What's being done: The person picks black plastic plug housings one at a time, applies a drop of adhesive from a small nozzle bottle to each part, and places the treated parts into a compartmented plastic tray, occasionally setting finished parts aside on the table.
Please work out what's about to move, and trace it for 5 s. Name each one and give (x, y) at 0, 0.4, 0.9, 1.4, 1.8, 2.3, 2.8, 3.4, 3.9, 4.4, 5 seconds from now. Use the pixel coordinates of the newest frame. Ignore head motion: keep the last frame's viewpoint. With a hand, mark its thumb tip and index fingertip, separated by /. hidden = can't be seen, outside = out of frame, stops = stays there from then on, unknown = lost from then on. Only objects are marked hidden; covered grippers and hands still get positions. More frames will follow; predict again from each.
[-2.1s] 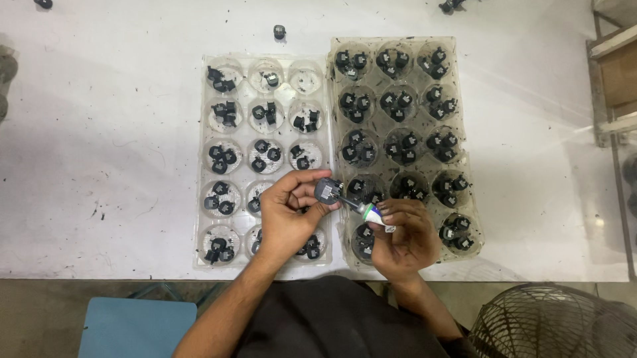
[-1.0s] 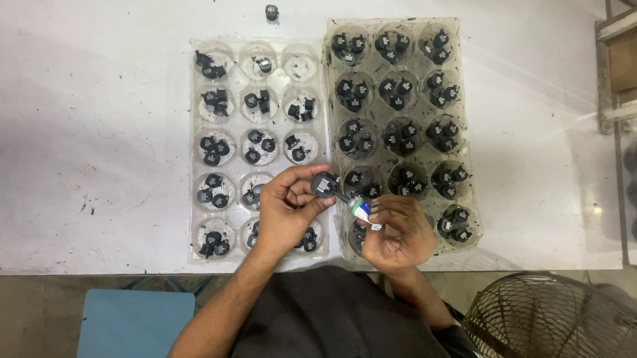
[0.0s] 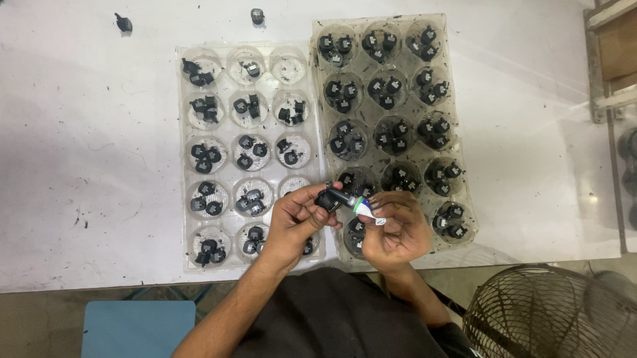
white glue tube with black nozzle: (361, 206) (356, 206) (395, 191) (352, 147) (283, 55) (252, 22) (229, 47) (241, 28) hidden hidden hidden
clear plastic compartment tray: (250, 155) (250, 155) (250, 155) (250, 155) (250, 155) (244, 149) (235, 163) (224, 161) (372, 127) (399, 135) (396, 135)
black plug housing: (327, 199) (326, 199) (288, 145) (290, 146) (290, 146) (290, 146) (290, 146) hidden hidden hidden hidden
left hand: (324, 211)/(333, 188) (318, 208)/(334, 192) (294, 148)/(284, 134) (233, 177)/(223, 163) (213, 265)/(199, 268) (240, 248)/(224, 246) (217, 261)/(204, 252) (187, 286)/(171, 277) (352, 267)/(342, 266) (430, 255)/(428, 256) (335, 246)/(327, 235)
right hand: (366, 207)/(380, 211) (366, 205)/(376, 207) (401, 198)/(410, 189) (356, 160)/(348, 138) (279, 62)/(278, 61) (243, 27)/(245, 17) (221, 50)/(224, 45) (240, 26)/(238, 19) unknown

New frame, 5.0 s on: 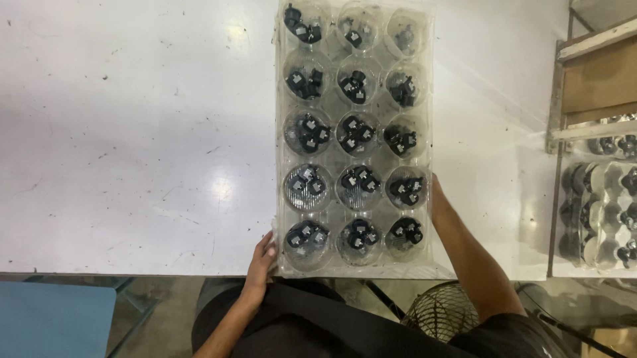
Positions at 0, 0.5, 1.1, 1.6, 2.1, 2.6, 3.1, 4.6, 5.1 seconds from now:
white glue tube with black nozzle: hidden hidden (373, 194) (319, 223) (263, 239) (159, 299) (149, 306) (159, 284) (167, 281)
clear plastic compartment tray: (355, 134) (342, 136) (269, 138) (262, 140) stops
stack of grimy plastic compartment trays: (356, 141) (350, 140) (293, 140) hidden hidden hidden hidden hidden hidden
black plug housing: hidden hidden hidden (185, 228) (119, 247) (87, 263) (89, 253) (121, 253) (123, 261)
left hand: (271, 247)/(267, 232) (255, 215)/(256, 204) (154, 233)/(149, 202) (175, 241)/(173, 229) (126, 267)/(122, 231) (112, 273)/(90, 237) (104, 264)/(87, 229) (122, 272)/(143, 224) (97, 284)/(154, 241)
right hand: (401, 166)/(402, 175) (374, 179)/(375, 188) (356, 177)/(363, 185) (308, 229)/(326, 199) (258, 249)/(272, 235) (169, 309)/(181, 309) (155, 306)/(167, 323) (165, 286)/(177, 301) (182, 278)/(186, 291)

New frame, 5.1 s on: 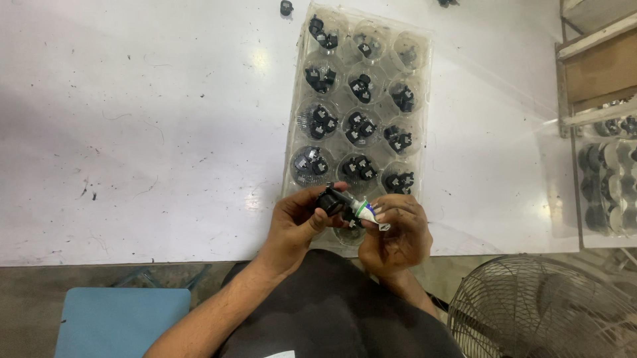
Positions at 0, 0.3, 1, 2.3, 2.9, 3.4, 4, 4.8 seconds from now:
white glue tube with black nozzle: (364, 211) (360, 217) (400, 241) (385, 246) (379, 228) (364, 213) (356, 205) (358, 204)
black plug housing: (330, 201) (325, 209) (299, 232) hidden (312, 233) hidden hidden hidden
black plug housing: hidden hidden (304, 209) (313, 223) (325, 199) (334, 188) (329, 184) (328, 184)
left hand: (322, 213)/(339, 191) (314, 217)/(336, 197) (306, 243)/(290, 230) (311, 238)/(318, 225) (328, 207)/(331, 193) (341, 202)/(344, 165) (338, 196)/(340, 158) (336, 194)/(332, 156)
right hand: (371, 211)/(387, 212) (367, 216)/(381, 214) (398, 245)/(419, 244) (382, 252)/(401, 251) (374, 237)/(394, 236) (366, 217)/(379, 218) (367, 206)/(372, 207) (365, 208)/(376, 206)

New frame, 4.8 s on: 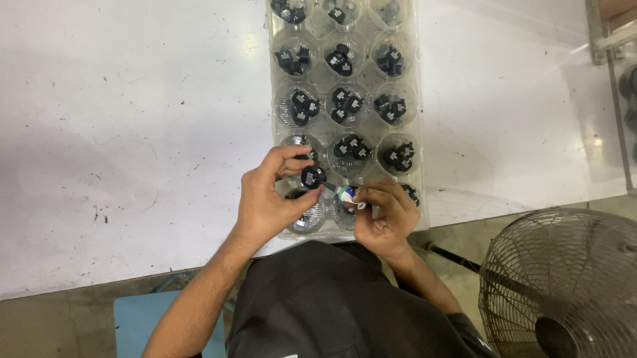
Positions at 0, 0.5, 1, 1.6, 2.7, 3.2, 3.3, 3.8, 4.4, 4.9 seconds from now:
white glue tube with black nozzle: (345, 195) (355, 203) (354, 208) (383, 188) (408, 204) (412, 226) (421, 228) (461, 217) (472, 195) (458, 184)
black plug housing: (313, 177) (317, 200) (317, 210) (311, 188) (300, 199) hidden hidden hidden hidden hidden
left hand: (320, 188)/(306, 149) (316, 212)/(305, 158) (313, 222)/(311, 163) (316, 201)/(301, 158) (287, 194)/(269, 165) (303, 215)/(288, 183) (322, 221)/(318, 198) (354, 220)/(347, 217) (355, 216)/(349, 215) (365, 195)/(370, 190)
right hand: (356, 197)/(364, 195) (357, 208)/(377, 201) (354, 208)/(373, 204) (381, 194)/(401, 189) (409, 210)/(429, 208) (413, 232)/(435, 231) (421, 234)/(442, 234) (463, 223)/(483, 220) (473, 200)/(489, 194) (459, 188)/(471, 182)

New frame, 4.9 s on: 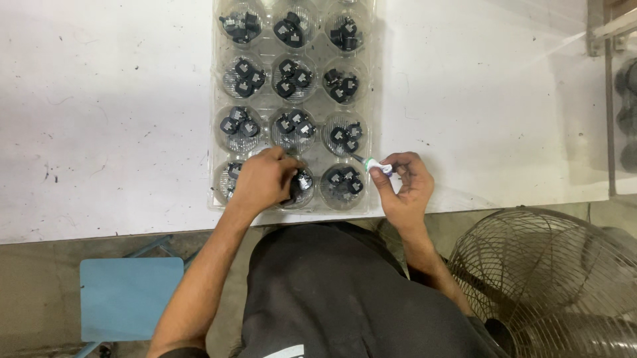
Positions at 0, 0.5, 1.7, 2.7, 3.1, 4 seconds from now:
white glue tube with black nozzle: (374, 166) (366, 167) (374, 157) (351, 162) stops
black plug housing: hidden hidden (326, 125) (317, 137) (314, 137) (321, 153)
left hand: (289, 172)/(295, 167) (272, 171)/(280, 166) (328, 141)/(332, 112) (316, 152)/(320, 117) (317, 153)/(316, 117) (313, 159)/(330, 143)
right hand: (375, 171)/(387, 164) (367, 171)/(377, 166) (377, 162)/(390, 157) (351, 160)/(365, 164) (353, 164)/(365, 167) (359, 162)/(370, 165)

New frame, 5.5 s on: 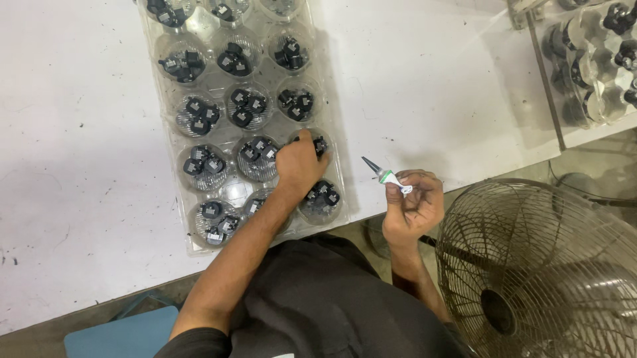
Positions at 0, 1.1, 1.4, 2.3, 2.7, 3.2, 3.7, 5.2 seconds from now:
white glue tube with black nozzle: (388, 178) (340, 201) (335, 201) (337, 192) (337, 196) (334, 196) (380, 176) (389, 178)
black plug housing: hidden (295, 176) (297, 179) (298, 179) (307, 187) (303, 189) (297, 164) hidden
black plug housing: hidden (295, 145) (295, 145) (295, 145) (295, 145) (295, 145) (295, 145) (319, 165)
left hand: (329, 153)/(305, 140) (297, 187)/(291, 157) (298, 191)/(292, 159) (303, 192)/(294, 163) (302, 197)/(307, 172) (290, 193)/(312, 177) (303, 172)/(290, 155) (334, 176)/(320, 150)
right hand: (391, 182)/(407, 178) (339, 197)/(352, 201) (344, 194)/(352, 200) (336, 191)/(352, 194) (338, 191)/(350, 196) (340, 191)/(348, 196) (380, 178)/(397, 177) (391, 184)/(410, 180)

